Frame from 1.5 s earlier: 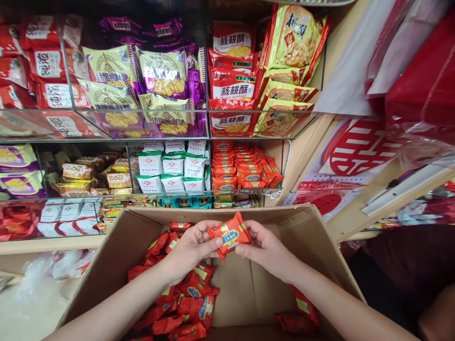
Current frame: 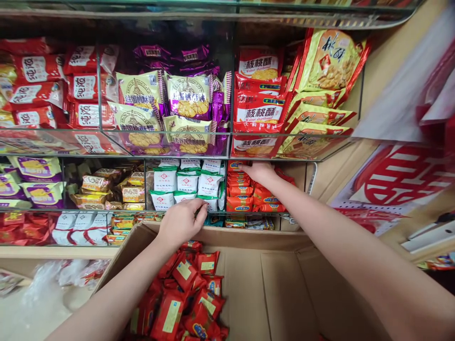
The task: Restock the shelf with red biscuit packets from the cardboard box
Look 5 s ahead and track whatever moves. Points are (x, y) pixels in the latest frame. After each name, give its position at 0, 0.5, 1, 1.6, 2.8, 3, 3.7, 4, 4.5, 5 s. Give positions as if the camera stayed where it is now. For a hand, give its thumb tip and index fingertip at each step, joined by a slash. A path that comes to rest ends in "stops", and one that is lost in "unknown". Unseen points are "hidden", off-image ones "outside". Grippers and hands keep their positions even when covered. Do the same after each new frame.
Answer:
red biscuit packet: hidden hidden hidden (208, 269) (232, 235) (238, 248) (248, 168) (239, 169) stops
left hand: (205, 206)/(204, 207) (207, 208)/(207, 209) (207, 212)/(206, 213) (207, 210)/(206, 210) (234, 231)/(230, 215) (240, 253)/(240, 221) (205, 209)/(208, 207) stops
right hand: (237, 166)/(244, 153) (211, 271)/(207, 283) outside (209, 279)/(207, 262) (243, 251)/(241, 244) (241, 265)/(238, 234) (251, 174)/(254, 167) (243, 171)/(249, 172) (242, 167)/(249, 169) (247, 167)/(252, 168)

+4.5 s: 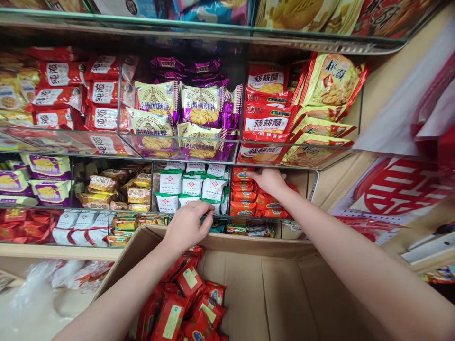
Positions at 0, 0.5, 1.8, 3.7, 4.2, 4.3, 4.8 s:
right hand: (247, 172)/(253, 175) (251, 172)/(256, 174) (232, 282)/(236, 281) (262, 155)/(261, 149) unknown

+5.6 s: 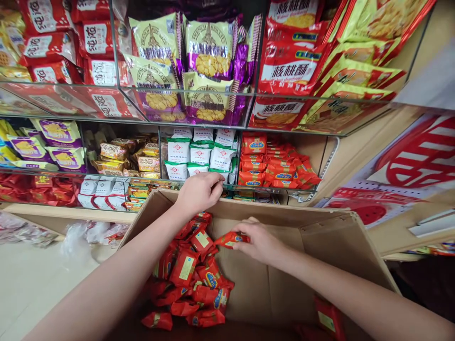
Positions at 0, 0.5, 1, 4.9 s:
red biscuit packet: (232, 240) (245, 215) (255, 209) hidden
left hand: (219, 183)/(223, 181) (248, 228)/(257, 199) (234, 202)/(253, 185) (219, 190)/(222, 189)
right hand: (235, 246)/(230, 237) (256, 221)/(251, 206) (259, 215)/(258, 198) (274, 128)/(271, 118)

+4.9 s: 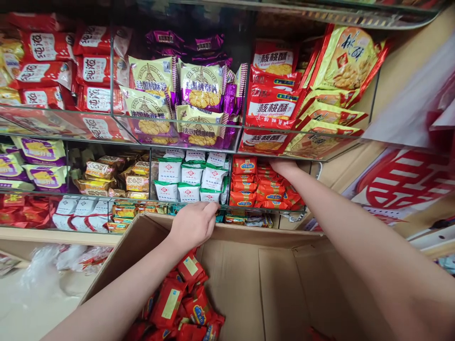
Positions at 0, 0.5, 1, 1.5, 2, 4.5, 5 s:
left hand: (211, 212)/(215, 211) (211, 212)/(216, 211) (211, 212)/(215, 212) (211, 213)/(215, 211) (211, 213)/(215, 210) (229, 222)/(232, 221) (228, 224)/(233, 222)

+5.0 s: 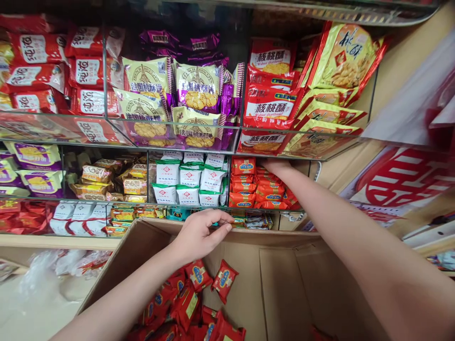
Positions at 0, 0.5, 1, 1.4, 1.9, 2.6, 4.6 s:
red biscuit packet: (224, 280) (224, 280) (227, 291) (229, 294) (259, 236) (250, 233) (262, 164)
left hand: (227, 226)/(233, 223) (227, 229)/(232, 225) (228, 229)/(231, 226) (228, 229)/(231, 225) (239, 244)/(238, 219) (231, 226)/(238, 242) (234, 233)/(240, 234)
right hand: (254, 159)/(258, 141) (271, 173)/(272, 161) (214, 294)/(205, 278) (232, 295)/(228, 284) (248, 245)/(241, 215) (244, 251)/(248, 216) (259, 159)/(262, 152)

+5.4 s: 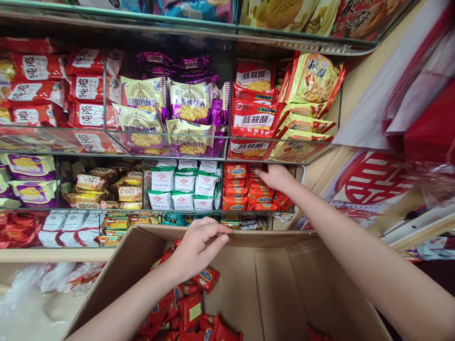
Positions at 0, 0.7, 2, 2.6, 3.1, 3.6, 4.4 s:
red biscuit packet: (225, 332) (217, 335) (234, 241) (233, 250) (261, 214) (263, 170) hidden
left hand: (226, 236)/(232, 235) (226, 241)/(232, 238) (227, 248)/(233, 235) (227, 250)/(226, 220) (225, 244)/(231, 230) (228, 253)/(234, 241) (227, 257)/(233, 243)
right hand: (256, 170)/(258, 164) outside/(212, 330) (255, 237)/(241, 232) (241, 260)/(240, 224) (263, 224)/(268, 212) (264, 172)/(270, 168) unknown

